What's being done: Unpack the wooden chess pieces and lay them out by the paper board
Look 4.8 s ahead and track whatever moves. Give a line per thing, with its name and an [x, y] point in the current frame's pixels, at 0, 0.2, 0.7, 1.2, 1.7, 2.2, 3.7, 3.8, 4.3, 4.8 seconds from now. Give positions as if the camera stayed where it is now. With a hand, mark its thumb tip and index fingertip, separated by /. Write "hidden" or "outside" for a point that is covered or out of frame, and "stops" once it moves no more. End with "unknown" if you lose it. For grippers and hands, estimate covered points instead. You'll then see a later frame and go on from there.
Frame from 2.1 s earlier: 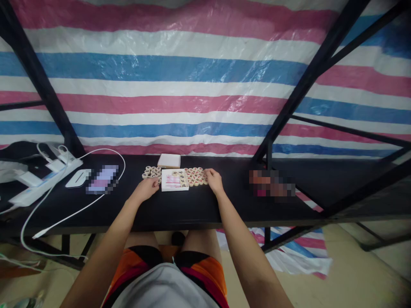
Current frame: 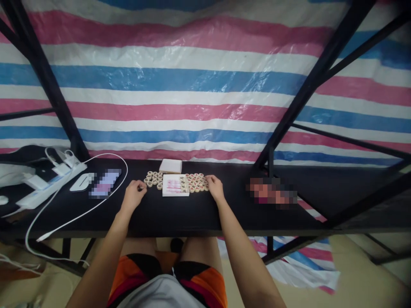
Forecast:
left hand: [145, 186]/[146, 186] [149, 191]/[150, 192] [152, 190]/[155, 189] [151, 192]/[155, 190] [152, 193]/[156, 188] [148, 182]/[150, 176] [155, 182]/[157, 181] [165, 186]/[168, 184] [186, 189]/[186, 189] [187, 191]/[193, 190]

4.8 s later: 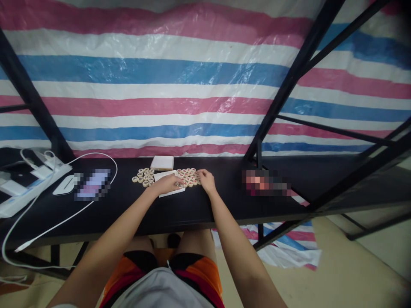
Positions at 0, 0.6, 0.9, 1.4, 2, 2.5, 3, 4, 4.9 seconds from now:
round wooden chess piece, dark character: [178, 184] [135, 184] [137, 186] [139, 185] [139, 185] [139, 185] [139, 185] [139, 185] hidden
round wooden chess piece, dark character: hidden hidden hidden hidden hidden [176, 181] [131, 174] [135, 175] hidden
left hand: [180, 188]/[185, 187] [139, 185]/[140, 182] [140, 188]/[140, 188] [143, 185]/[144, 184] [164, 192]/[163, 190] [175, 186]/[178, 185] [131, 174]/[133, 174] [134, 176]/[137, 174] [174, 180]/[176, 179]

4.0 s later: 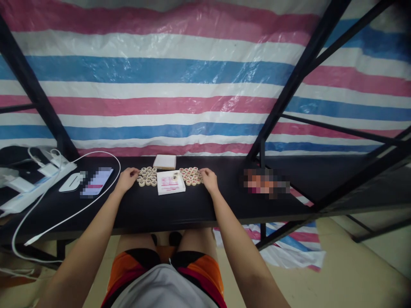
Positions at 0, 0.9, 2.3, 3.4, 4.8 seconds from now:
round wooden chess piece, dark character: hidden hidden hidden [173, 170] [143, 167]
left hand: [137, 174]/[139, 172] [176, 178]/[178, 177] [176, 179]/[177, 176] [174, 171]/[175, 168] [144, 166]/[144, 167]

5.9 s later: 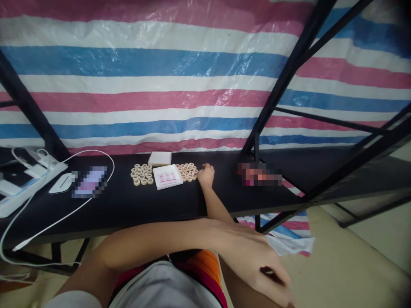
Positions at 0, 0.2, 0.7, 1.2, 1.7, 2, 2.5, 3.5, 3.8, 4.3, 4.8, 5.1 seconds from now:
folded red-lined paper board: [167, 177] [167, 177] [167, 177] [167, 177] [167, 177] [167, 177] [167, 177] [164, 173] [184, 157] [177, 161] stops
left hand: outside/[262, 289] outside/[269, 301] outside/[269, 304] outside/[266, 299] [256, 266]/[232, 254] [175, 190]/[177, 187] [167, 189]/[171, 187] [166, 188]/[167, 190] [167, 189]/[168, 191] [166, 189]/[168, 191] [166, 188]/[171, 186] [166, 188]/[171, 186]
right hand: [204, 171]/[202, 166] [205, 170]/[203, 165] [205, 170]/[203, 166] [204, 169]/[204, 164] [205, 168]/[207, 163] [204, 168]/[203, 165] [202, 169]/[200, 166] [168, 168]/[167, 168] [188, 155]/[190, 150] [184, 159]/[185, 160] [206, 165]/[201, 162] [196, 166]/[193, 164]

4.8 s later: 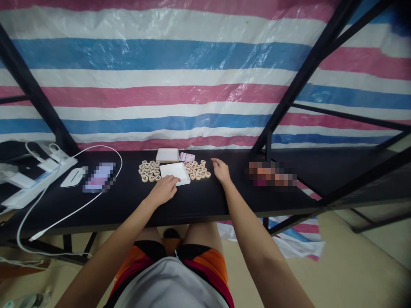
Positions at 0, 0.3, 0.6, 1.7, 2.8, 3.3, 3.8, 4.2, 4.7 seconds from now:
round wooden chess piece, red character: hidden hidden hidden hidden hidden hidden hidden [201, 183] [180, 166]
left hand: [175, 185]/[181, 183] [175, 186]/[181, 184] [175, 186]/[181, 185] [174, 189]/[178, 188] [170, 197]/[173, 199] [171, 195]/[174, 181] [172, 193]/[175, 183] stops
right hand: [216, 163]/[211, 160] [205, 163]/[202, 161] [190, 161]/[192, 166] [197, 164]/[193, 162] [191, 187]/[192, 179] [190, 187]/[191, 178] [194, 186]/[194, 179] [202, 188]/[199, 186] [182, 167]/[179, 165]

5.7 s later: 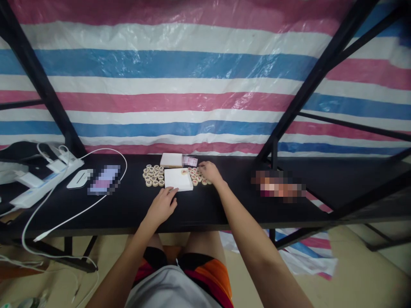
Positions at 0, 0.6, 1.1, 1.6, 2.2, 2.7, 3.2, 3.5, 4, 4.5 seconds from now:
round wooden chess piece, red character: hidden hidden [195, 182] [189, 179] [183, 177] stops
right hand: [201, 167]/[199, 166] [197, 187]/[194, 186] [196, 187]/[193, 184] [190, 181]/[188, 181] [183, 178]/[184, 179] [188, 178]/[185, 178] [200, 179]/[194, 174] [202, 187]/[199, 180] [205, 186]/[204, 183] [201, 184]/[201, 184]

